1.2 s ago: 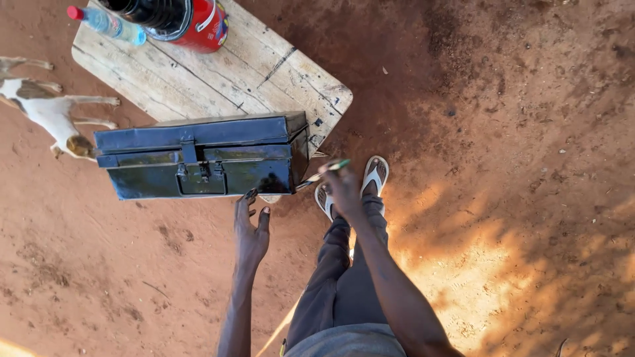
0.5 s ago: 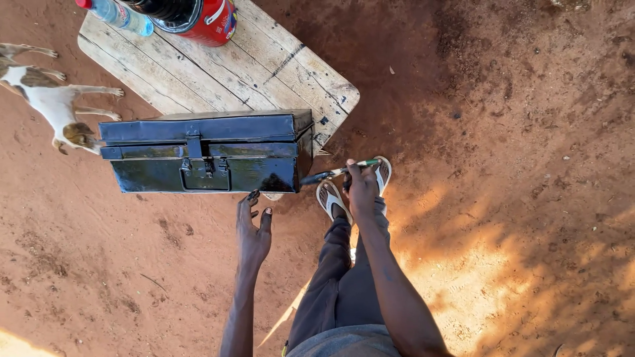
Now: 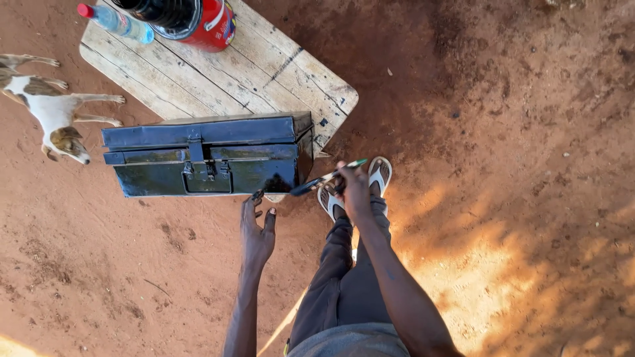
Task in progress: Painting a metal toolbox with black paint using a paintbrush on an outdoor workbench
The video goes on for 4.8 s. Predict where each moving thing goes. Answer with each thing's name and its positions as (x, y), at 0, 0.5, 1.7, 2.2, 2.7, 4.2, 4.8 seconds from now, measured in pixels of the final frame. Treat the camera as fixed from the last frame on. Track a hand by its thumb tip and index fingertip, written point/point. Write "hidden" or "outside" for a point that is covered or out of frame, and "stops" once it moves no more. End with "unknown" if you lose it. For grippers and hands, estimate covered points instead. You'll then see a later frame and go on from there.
green-handled paintbrush: (328, 178) (339, 162) (330, 127) (323, 141) (267, 155) (282, 158) (291, 140)
left hand: (271, 207)/(262, 192) (267, 213)/(258, 198) (244, 225)/(239, 211) (239, 229)/(236, 215) (238, 226)/(236, 213) (227, 227)/(219, 218) (172, 232)/(184, 211)
right hand: (342, 163)/(339, 173) (345, 156)/(343, 169) (323, 132)/(327, 129) (322, 143)/(325, 138) (269, 164)/(265, 152) (270, 158)/(270, 154) (292, 141)/(291, 138)

